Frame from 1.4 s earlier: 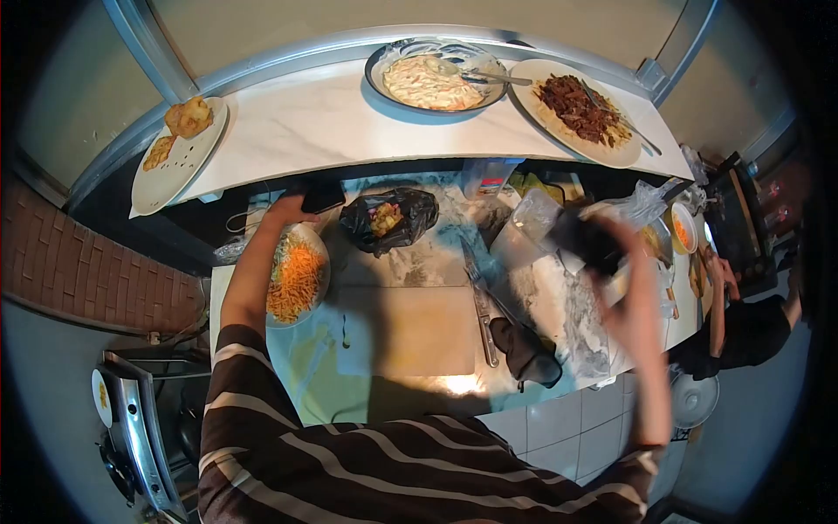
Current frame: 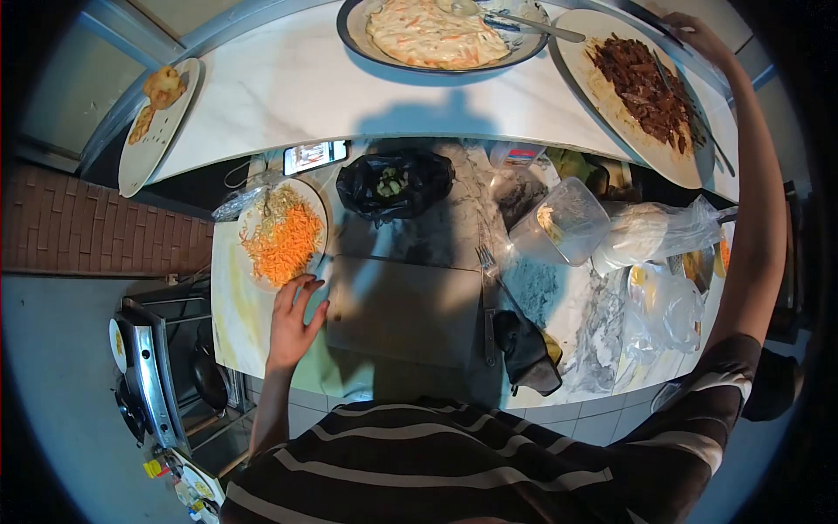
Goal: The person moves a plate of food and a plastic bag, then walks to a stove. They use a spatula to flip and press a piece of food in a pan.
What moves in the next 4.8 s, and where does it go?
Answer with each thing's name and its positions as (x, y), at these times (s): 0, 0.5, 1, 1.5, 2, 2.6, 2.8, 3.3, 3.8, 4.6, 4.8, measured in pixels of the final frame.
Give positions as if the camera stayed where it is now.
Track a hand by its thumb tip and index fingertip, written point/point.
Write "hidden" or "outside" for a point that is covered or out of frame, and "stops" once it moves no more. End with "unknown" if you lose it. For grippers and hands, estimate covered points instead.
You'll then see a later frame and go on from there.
left hand: (324, 302)/(319, 282) (322, 387)/(314, 390) (253, 490)/(256, 487) outside (203, 509)/(202, 509) (164, 474)/(165, 475) (155, 464)/(155, 464) (156, 460)/(158, 458) (161, 452)/(163, 450) (161, 445)/(163, 447) (161, 444)/(162, 447)
right hand: (672, 26)/(665, 16) (488, 488)/(485, 482) (284, 501)/(287, 497) outside (175, 474)/(173, 471) (133, 427)/(130, 424) (128, 420)/(125, 416) (130, 415)/(124, 410) (113, 414)/(111, 412) (105, 418)/(104, 415) (107, 420)/(106, 415)

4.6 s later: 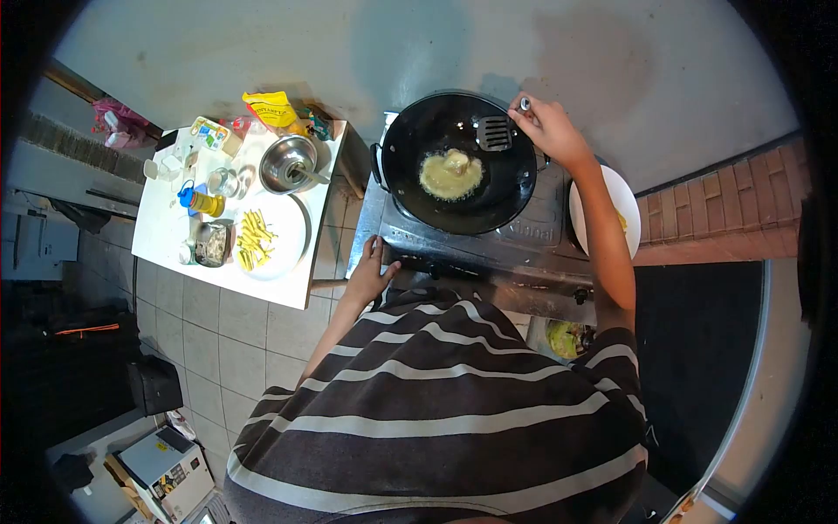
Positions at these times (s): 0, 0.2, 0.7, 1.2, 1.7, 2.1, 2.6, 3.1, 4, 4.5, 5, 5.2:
slotted metal spatula: (495, 132) (507, 154) (491, 186) (478, 189) (483, 189) (499, 182) (498, 184) (497, 186) (486, 180) (484, 176) (477, 188) (474, 186)
flat yellow fritter: (450, 174) (450, 174) (450, 174) (450, 174) (450, 174) (450, 174) (450, 174) (450, 174) (450, 174) (450, 174) (450, 174) (433, 166)
left hand: (398, 261)/(377, 234) (399, 260)/(378, 233) (400, 260)/(378, 234) (400, 259)/(379, 234) (388, 253)/(381, 235) (389, 266)/(381, 261) (399, 271)/(396, 266) (376, 265)/(373, 263) (364, 246)/(358, 258) (371, 241)/(367, 246) (385, 262)/(378, 235) (385, 263)/(377, 234)
right hand: (512, 109)/(518, 108) (505, 118)/(518, 117) (497, 147)/(507, 141) (490, 169)/(502, 166) (510, 176)/(523, 179) (534, 224)/(540, 216) (533, 240)/(540, 227) (515, 193)/(526, 190) (487, 165)/(499, 163) (495, 163)/(510, 168) (493, 175)/(504, 175) (495, 182)/(504, 184)

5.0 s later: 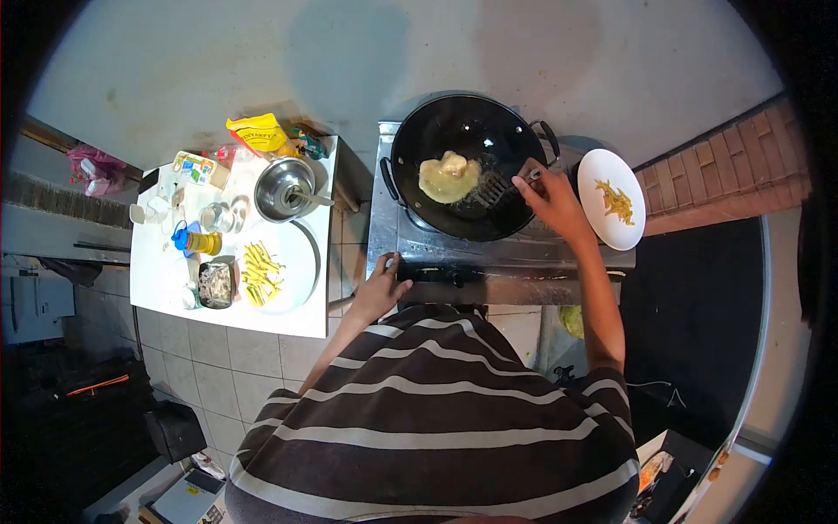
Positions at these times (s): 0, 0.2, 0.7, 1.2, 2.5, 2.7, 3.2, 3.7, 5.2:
slotted metal spatula: (492, 191) (489, 189) (475, 197) (467, 188) (497, 177) (493, 167) (484, 154) (501, 156) (494, 175)
flat yellow fritter: (449, 178) (444, 173) (442, 172) (452, 166) (468, 168) (460, 161) (455, 174) stops
left hand: (411, 280)/(397, 252) (410, 280)/(396, 252) (410, 280)/(396, 251) (411, 279)/(396, 252) (409, 278)/(395, 252) (410, 279)/(397, 251) (404, 284)/(390, 260) (399, 287)/(390, 286) (425, 282)/(401, 250)
right hand: (517, 179)/(527, 178) (518, 185)/(525, 186) (518, 183)/(520, 185) (500, 193)/(506, 196) (530, 141)/(536, 151) (529, 133)/(534, 143) (524, 133)/(527, 139) (545, 155)/(549, 156) (516, 158)/(525, 165)

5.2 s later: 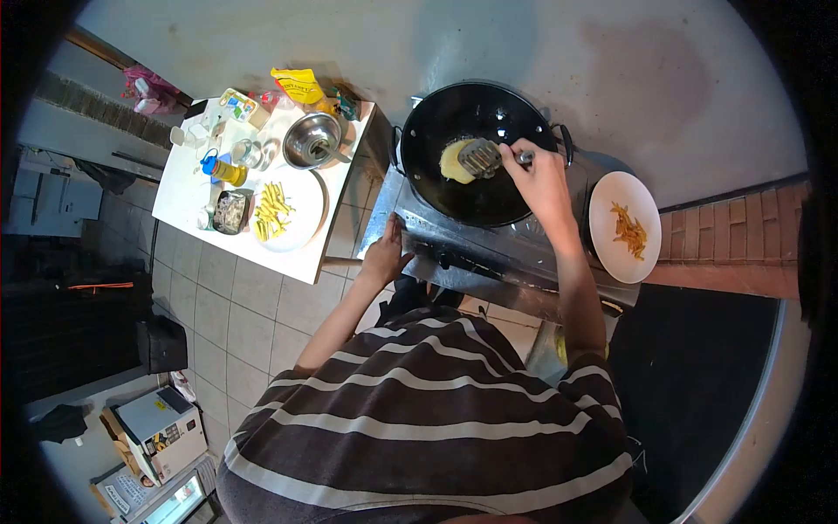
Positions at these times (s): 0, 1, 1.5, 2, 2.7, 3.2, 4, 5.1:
slotted metal spatula: (482, 157) (497, 147) (481, 154) (485, 161) (483, 164) (489, 168) (517, 175) (528, 148)
right hand: (506, 144)/(517, 155) (539, 157)/(539, 170) (521, 167)/(521, 174) (523, 185)/(526, 182) (507, 184)/(513, 200) (512, 201)/(520, 211) (527, 219)/(538, 221) (527, 185)/(536, 189)

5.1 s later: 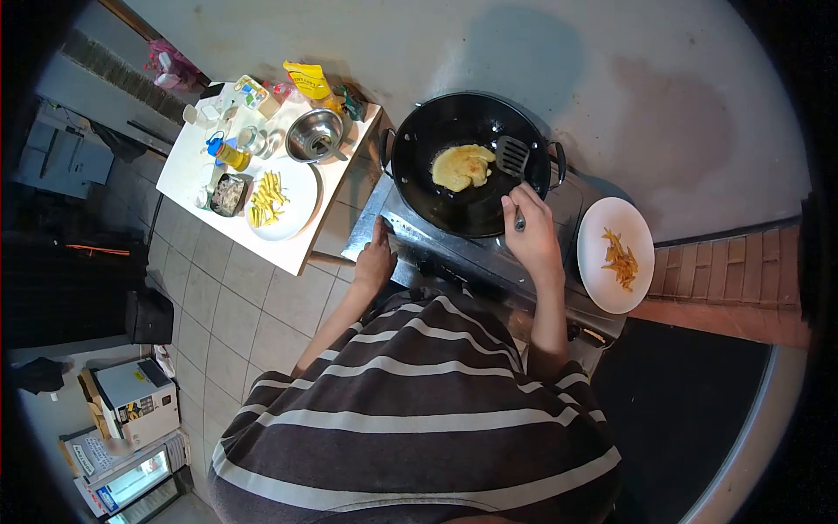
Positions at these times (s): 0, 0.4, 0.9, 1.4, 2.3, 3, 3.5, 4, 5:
slotted metal spatula: (512, 159) (502, 159) (510, 147) (503, 165) (522, 168) (504, 164) (508, 169) (514, 158) (472, 180)
right hand: (506, 196)/(516, 202) (495, 187)/(503, 191) (508, 169)/(517, 179) (502, 182)/(511, 193) (520, 192)/(528, 201) (504, 190)/(513, 197) (511, 191)/(520, 198) (525, 183)/(532, 190) (509, 203)/(503, 214)

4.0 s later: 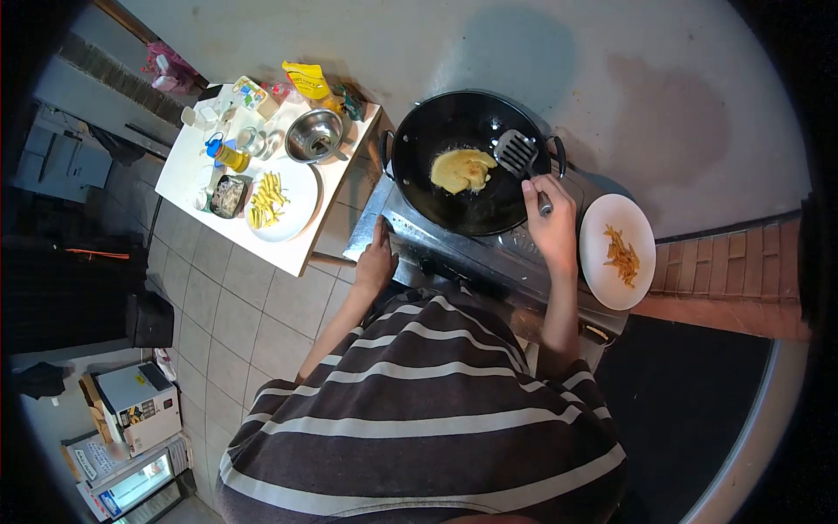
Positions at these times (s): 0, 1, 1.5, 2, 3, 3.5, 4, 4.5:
slotted metal spatula: (516, 155) (475, 178) (456, 158) (458, 148) (462, 143) (458, 147) (471, 140) (460, 148)
right hand: (527, 179)/(535, 187) (512, 200)/(506, 211) (491, 174)/(493, 180) (494, 170)/(498, 175) (499, 169)/(504, 176) (491, 173)/(495, 180) (497, 164)/(501, 171) (491, 174)/(496, 180)

